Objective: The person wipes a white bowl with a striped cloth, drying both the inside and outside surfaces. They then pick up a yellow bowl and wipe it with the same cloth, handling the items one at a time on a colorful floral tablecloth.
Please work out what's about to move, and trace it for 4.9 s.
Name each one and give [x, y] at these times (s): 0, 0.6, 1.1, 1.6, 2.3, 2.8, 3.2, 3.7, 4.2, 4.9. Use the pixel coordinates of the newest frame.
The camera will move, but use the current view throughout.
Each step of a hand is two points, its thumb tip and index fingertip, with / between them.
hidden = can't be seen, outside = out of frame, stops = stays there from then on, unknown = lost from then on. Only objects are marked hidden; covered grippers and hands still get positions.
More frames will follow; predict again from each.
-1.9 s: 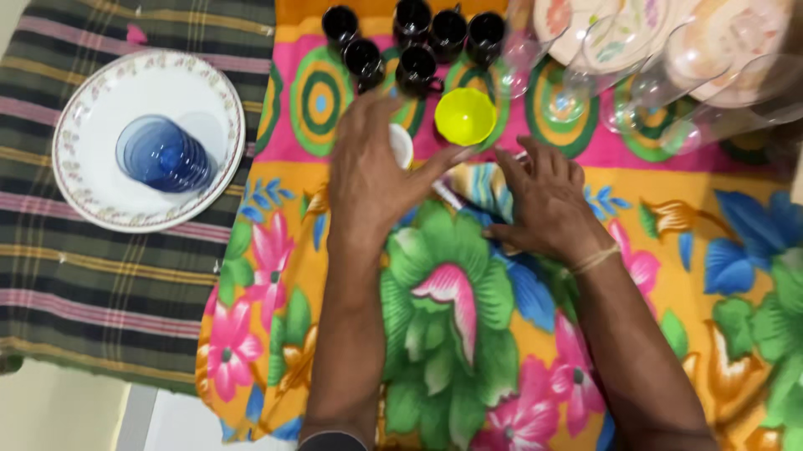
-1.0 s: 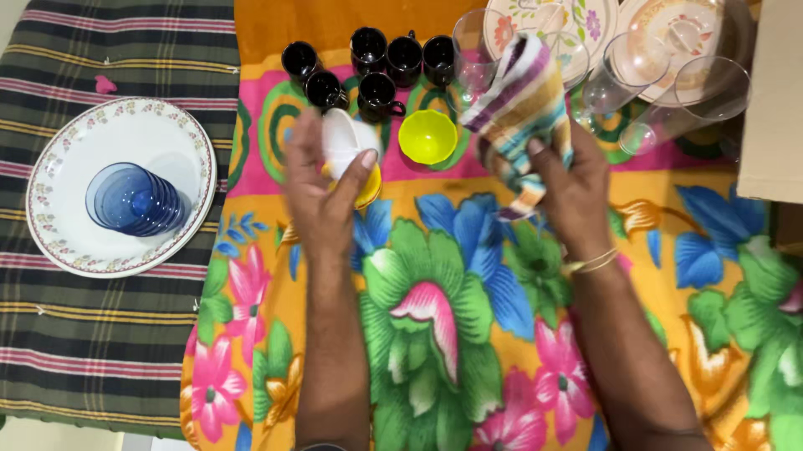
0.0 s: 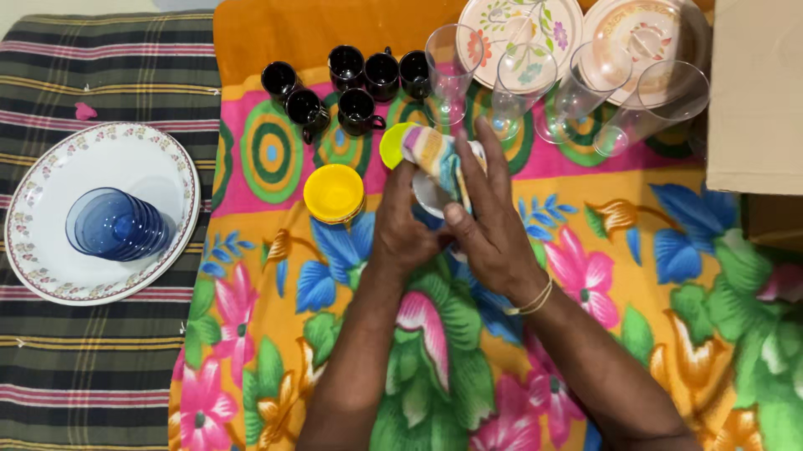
small white bowl: [433, 194] [442, 163] [461, 188] [455, 182] [446, 175] [441, 205] [449, 179] [452, 175] [446, 179] [449, 170]
striped cloth: [439, 160] [454, 250] [490, 185] [429, 181] [457, 154] [441, 178] [464, 174] [463, 148] [507, 140] [505, 149]
left hand: [467, 214]/[406, 144] [443, 197]/[418, 140] [472, 203]/[460, 167] [397, 164]/[425, 163] [456, 186]/[440, 153] [415, 163]/[445, 174] [459, 197]/[449, 154] [464, 201]/[448, 154] [416, 177]/[436, 157] [454, 205]/[449, 165]
right hand: [457, 203]/[469, 143] [448, 199]/[441, 183] [504, 158]/[505, 146] [459, 210]/[431, 179] [467, 173]/[467, 149] [464, 204]/[451, 197] [470, 196]/[466, 167] [471, 182]/[469, 142] [529, 159]/[518, 129] [508, 147]/[491, 143]

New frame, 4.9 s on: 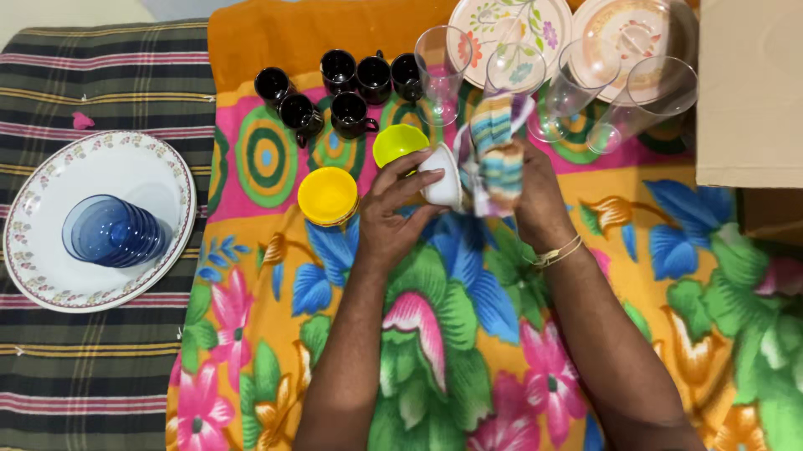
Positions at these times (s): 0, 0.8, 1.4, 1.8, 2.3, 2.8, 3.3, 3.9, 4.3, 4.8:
small white bowl: [440, 177] [424, 202] [438, 191] [448, 184] [452, 192] [455, 200] [380, 164] [422, 169] [450, 172] [485, 177]
striped cloth: [494, 155] [449, 187] [433, 176] [510, 157] [435, 208] [496, 153] [499, 148] [451, 165] [412, 177] [495, 174]
left hand: [447, 211]/[440, 172] [429, 204]/[421, 165] [427, 199]/[421, 168] [456, 214]/[433, 164] [397, 175]/[431, 167] [426, 183]/[434, 188] [343, 177]/[360, 164] [445, 200]/[456, 181] [416, 194]/[414, 171] [478, 222]/[491, 205]
right hand: [496, 154]/[481, 151] [443, 228]/[441, 196] [461, 213]/[440, 176] [496, 163]/[490, 147] [436, 243]/[430, 201] [482, 157]/[473, 145] [473, 156]/[473, 144] [456, 183]/[466, 123] [417, 220]/[410, 181] [514, 152]/[497, 144]

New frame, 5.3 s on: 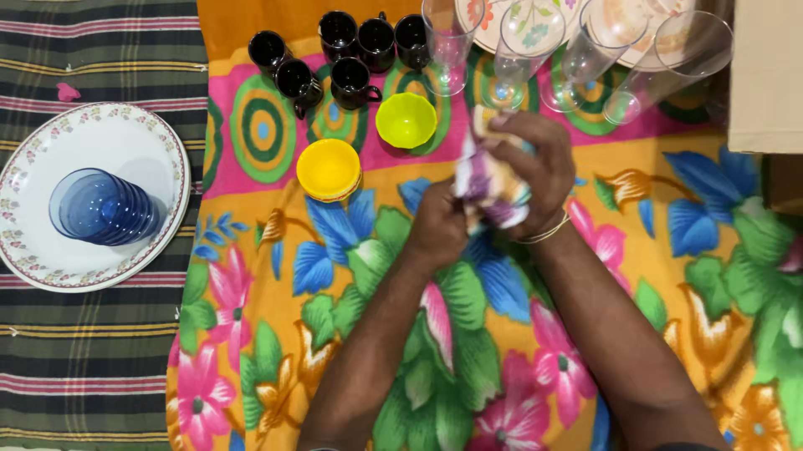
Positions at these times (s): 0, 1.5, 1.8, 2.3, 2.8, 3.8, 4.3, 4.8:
small white bowl: hidden [470, 141] [436, 124] [458, 132] hidden hidden hidden [447, 178]
striped cloth: [493, 175] [487, 165] [437, 187] [488, 157] [476, 168] [441, 190] [461, 163] [467, 161]
left hand: [478, 193]/[496, 187] [480, 190]/[482, 167] [435, 177]/[433, 156] [458, 184]/[471, 160] [452, 196]/[464, 182] [429, 161]/[441, 147] [419, 154]/[410, 130] [474, 177]/[418, 111]
right hand: [480, 188]/[491, 144] [515, 126]/[473, 127] [437, 186]/[456, 138] [504, 139]/[456, 142] [508, 133]/[475, 123] [484, 154]/[479, 157] [484, 162]/[477, 117] [475, 158]/[464, 131]

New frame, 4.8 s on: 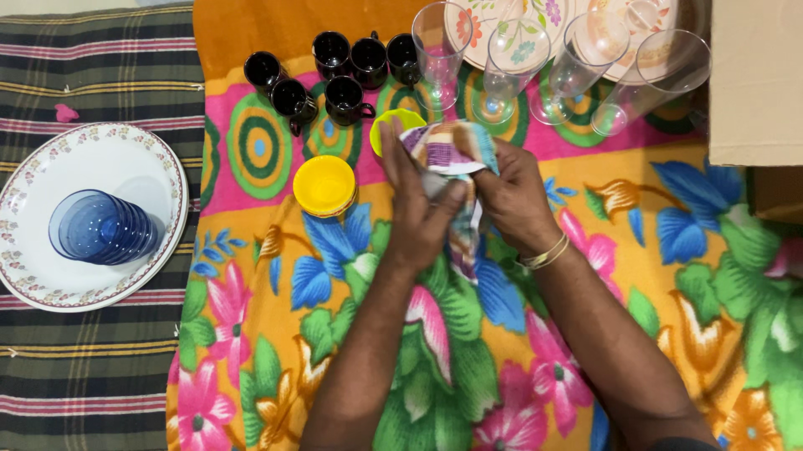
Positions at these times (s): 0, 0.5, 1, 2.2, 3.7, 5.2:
small white bowl: [435, 185] [428, 170] [420, 156] hidden [456, 203] [324, 204]
striped cloth: [454, 169] [434, 166] [443, 203] [419, 181] [475, 202] [319, 192]
left hand: [462, 184]/[405, 122] [384, 166]/[406, 140] [422, 189]/[404, 135] [394, 180]/[416, 167] [463, 224]/[451, 175] [331, 228]/[305, 186]
right hand: [462, 166]/[450, 140] [445, 175]/[446, 146] [455, 200]/[442, 177] [445, 201]/[417, 166] [478, 195]/[462, 164] [325, 192]/[297, 161]

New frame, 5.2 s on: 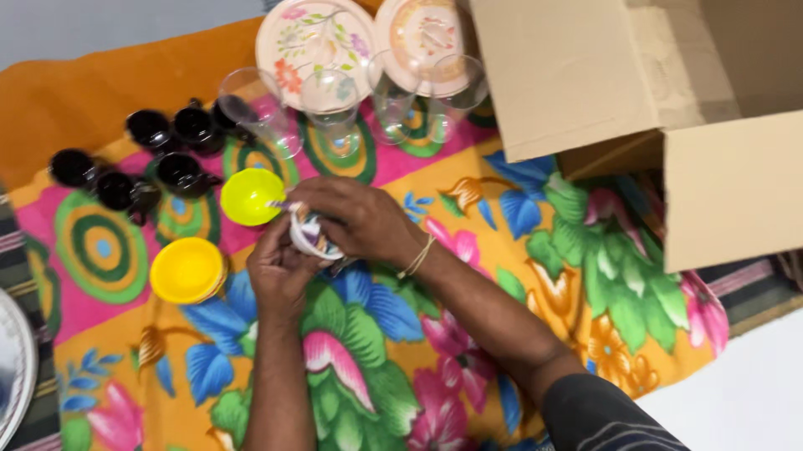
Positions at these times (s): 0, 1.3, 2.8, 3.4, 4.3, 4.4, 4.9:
small white bowl: [315, 233] [416, 211] [444, 217] [413, 213] [372, 209] [395, 203] [416, 179]
striped cloth: [314, 225] [446, 224] [473, 210] [433, 216] [387, 194] [419, 188] [442, 175]
left hand: [322, 258]/[295, 214] [393, 206]/[417, 189] [451, 247]/[438, 201] [397, 208]/[416, 185] [414, 240]/[363, 205] [437, 240]/[395, 200] [431, 205]/[405, 156]
right hand: [319, 225]/[292, 196] [456, 242]/[440, 217] [462, 200]/[470, 183] [448, 250]/[423, 200] [402, 210]/[395, 187] [433, 205]/[431, 173] [440, 190]/[427, 170]

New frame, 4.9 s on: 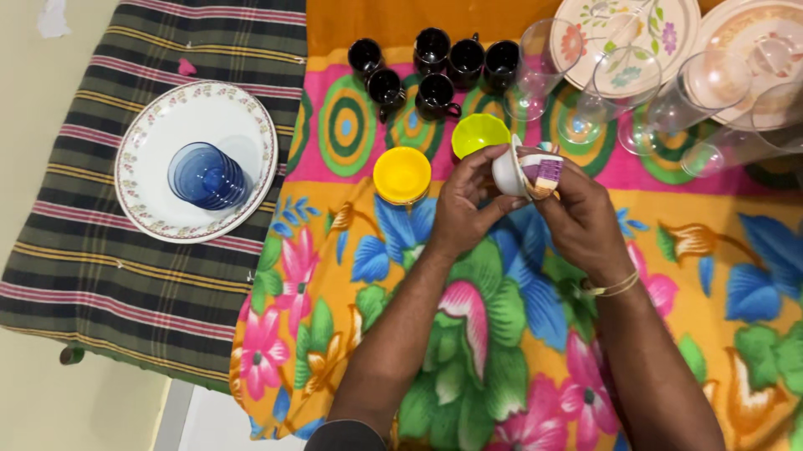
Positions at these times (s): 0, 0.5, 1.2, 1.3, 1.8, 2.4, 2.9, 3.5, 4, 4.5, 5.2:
small white bowl: [511, 172] [522, 182] [517, 181] [516, 181] [513, 181] [523, 166] [532, 173] [510, 168] [503, 157] [537, 155] [496, 147]
striped cloth: [541, 172] [547, 187] [515, 152] [503, 172] [511, 141] [552, 157] [567, 153] [547, 166] [535, 149] [557, 160] [519, 146]
left hand: [520, 202]/[504, 146] [522, 212]/[524, 163] [523, 200]/[513, 160] [518, 197]/[506, 155] [504, 175]/[518, 150] [523, 186]/[528, 146] [535, 202]/[530, 143] [501, 177]/[513, 142] [505, 174]/[511, 141] [528, 189]/[535, 144] [500, 168]/[495, 126]
right hand: [534, 188]/[525, 163] [546, 198]/[537, 177] [527, 194]/[526, 162] [535, 205]/[525, 179] [541, 188]/[537, 158] [547, 192]/[534, 174] [549, 185]/[540, 167] [554, 200]/[544, 180] [513, 215]/[516, 176] [535, 186]/[537, 155] [500, 210]/[511, 152]

